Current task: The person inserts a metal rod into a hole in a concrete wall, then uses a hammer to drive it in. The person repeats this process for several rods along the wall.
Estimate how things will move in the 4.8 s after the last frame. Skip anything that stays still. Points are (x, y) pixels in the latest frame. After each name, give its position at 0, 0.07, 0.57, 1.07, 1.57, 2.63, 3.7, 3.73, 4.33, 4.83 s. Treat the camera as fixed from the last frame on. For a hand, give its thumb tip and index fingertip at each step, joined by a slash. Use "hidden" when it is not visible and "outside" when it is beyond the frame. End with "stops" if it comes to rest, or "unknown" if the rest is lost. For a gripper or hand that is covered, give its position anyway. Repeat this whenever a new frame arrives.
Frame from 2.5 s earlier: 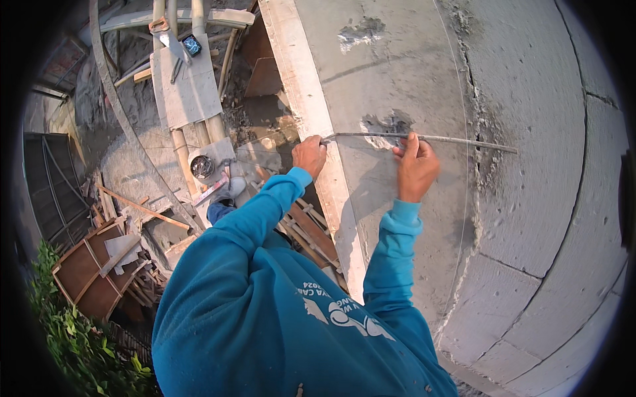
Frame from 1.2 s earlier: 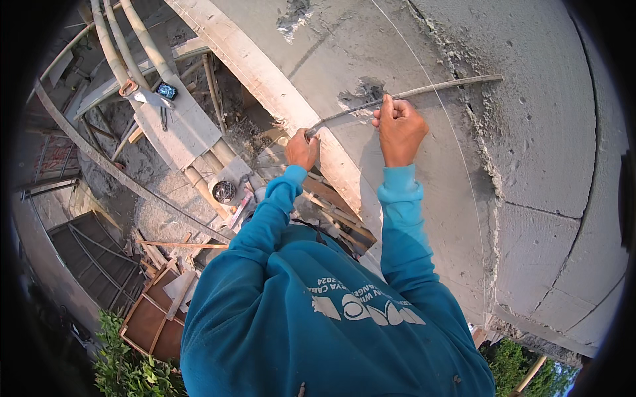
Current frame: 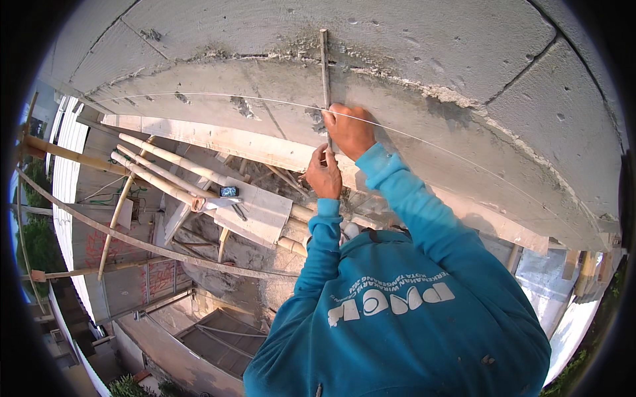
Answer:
hooked metal rod: (327, 104) (321, 103) (312, 100) (318, 101) (318, 101) (322, 104) (317, 108) (316, 107) (331, 87) (341, 85)
left hand: (336, 163)/(327, 156) (324, 150)/(318, 144) (317, 127)/(311, 121) (321, 127)/(316, 120) (319, 132)/(317, 124) (322, 132)/(318, 125) (321, 134)/(315, 127) (321, 134)/(315, 127) (325, 126)/(322, 121) (330, 126)/(327, 113)
right hand: (314, 117)/(324, 123) (318, 116)/(328, 122) (312, 112)/(321, 117) (315, 112)/(325, 117) (316, 113)/(325, 118) (344, 120)/(344, 120) (341, 124)/(343, 124) (340, 124)/(344, 125) (345, 118)/(344, 116) (335, 125)/(336, 112)

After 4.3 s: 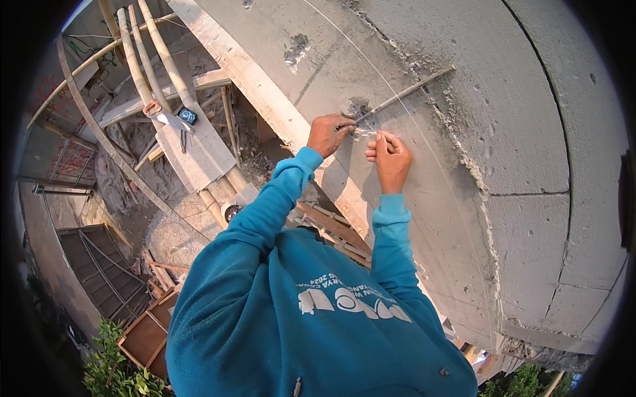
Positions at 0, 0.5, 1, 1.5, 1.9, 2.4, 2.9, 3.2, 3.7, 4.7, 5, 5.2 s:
left hand: (352, 129)/(352, 122) (355, 132)/(361, 121) (352, 131)/(362, 120) (352, 128)/(358, 119) (357, 128)/(361, 121) (361, 127)/(363, 123) (364, 127)/(367, 123) (364, 127)/(368, 124) (363, 126)/(367, 124) (360, 128)/(362, 124) stops
right hand: (380, 136)/(377, 134) (364, 135)/(369, 126) (349, 150)/(369, 127) (350, 150)/(367, 126) (353, 148)/(367, 125) (376, 135)/(385, 110) (397, 137)/(393, 104) (400, 138)/(394, 105) (398, 139)/(395, 108) (397, 138)/(392, 109) stops

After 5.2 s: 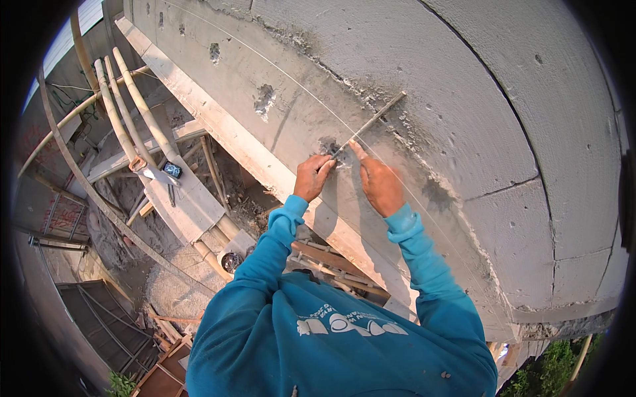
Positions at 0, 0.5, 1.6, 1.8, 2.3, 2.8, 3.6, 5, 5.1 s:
hooked metal rod: (352, 138) (348, 142) (344, 146) (343, 146) (342, 155) (355, 189) (341, 220) (365, 260) (359, 258)
left hand: (331, 163)/(331, 158) (326, 172)/(326, 169) (327, 171)/(328, 172) (325, 175)/(325, 177) (326, 188)/(326, 188) (334, 205)/(338, 211) (334, 224)/(325, 223) (363, 258)/(346, 256) (359, 257)/(342, 254)
right hand: (363, 170)/(356, 145) (357, 173)/(352, 147) (347, 162)/(350, 148) (342, 160)/(347, 151) (342, 169)/(349, 160) (352, 201)/(357, 193) (345, 232)/(349, 224) (342, 297)/(350, 289) (339, 302)/(346, 294)

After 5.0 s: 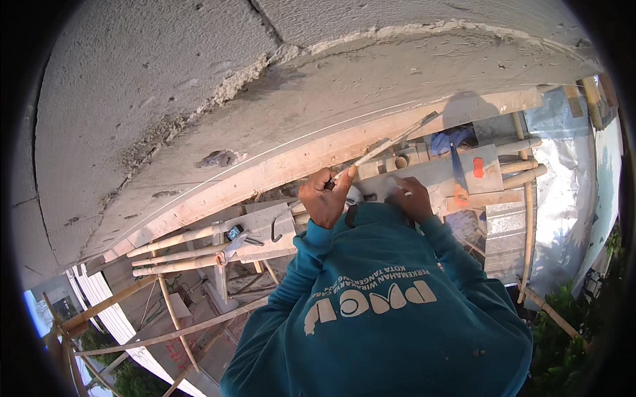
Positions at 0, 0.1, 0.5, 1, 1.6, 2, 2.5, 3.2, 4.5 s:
hooked metal rod: (355, 166) (348, 170) (297, 199) (274, 221) (375, 159) (535, 132) hidden hidden hidden
left hand: (349, 168)/(335, 186) (345, 172)/(332, 186) (295, 204)/(305, 215) (276, 229)/(294, 228) (374, 170)/(377, 179) (530, 127)/(525, 143) unknown
right hand: (395, 190)/(394, 176) (400, 194)/(398, 180) (378, 168)/(370, 152) (348, 174)/(329, 166) (406, 179)/(388, 151) (544, 146)/(539, 126) unknown

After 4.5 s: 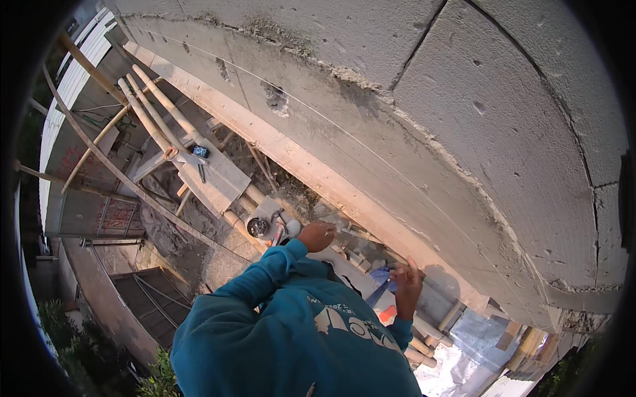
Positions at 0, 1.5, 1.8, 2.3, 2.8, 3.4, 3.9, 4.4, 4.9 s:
pink claw hammer: (278, 235) (278, 235) (278, 235) (278, 235) (278, 235) (278, 235) (278, 235) (288, 239) (293, 234)
orange and black handled chisel: hidden hidden hidden hidden hidden (267, 240) (267, 240) (272, 240) (268, 261)
left hand: (334, 233)/(333, 228) (296, 94)/(300, 100) (295, 92)/(301, 97) (261, 193)/(264, 195) (263, 288)/(265, 290) (286, 257)/(284, 258) (274, 251)/(268, 250) (271, 243)/(268, 249) (273, 261)/(275, 264)
right hand: (407, 279)/(414, 268) (317, 192)/(321, 186) (315, 217)/(317, 210) (346, 222)/(346, 217) (333, 220)/(331, 214) (330, 256)/(329, 256) (284, 239)/(288, 240) (282, 242)/(287, 246) (290, 219)/(293, 221)

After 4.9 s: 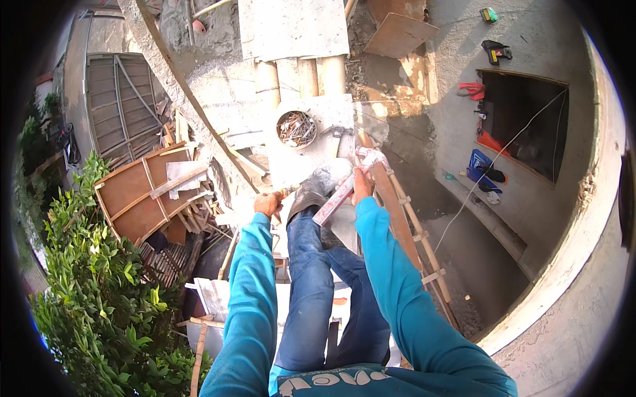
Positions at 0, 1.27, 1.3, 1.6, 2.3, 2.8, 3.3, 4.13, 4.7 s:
pink claw hammer: (345, 190) (462, 320) (471, 332) (507, 356) (519, 382) hidden hidden hidden hidden
orange and black handled chisel: (279, 196) (356, 227) (363, 231) (571, 329) hidden (616, 237) (155, 216) (74, 139) hidden
left hand: (284, 192)/(283, 196) (332, 245)/(338, 217) (340, 249)/(346, 220) (537, 334)/(530, 315) (592, 326)/(582, 321) (575, 210)/(550, 212) (165, 169)/(212, 163) (101, 127)/(132, 111) unknown
right hand: (361, 167)/(360, 169) (427, 340)/(432, 323) (438, 350)/(442, 331) (466, 372)/(462, 360) (478, 391)/(472, 381) (553, 387)/(544, 373) unknown

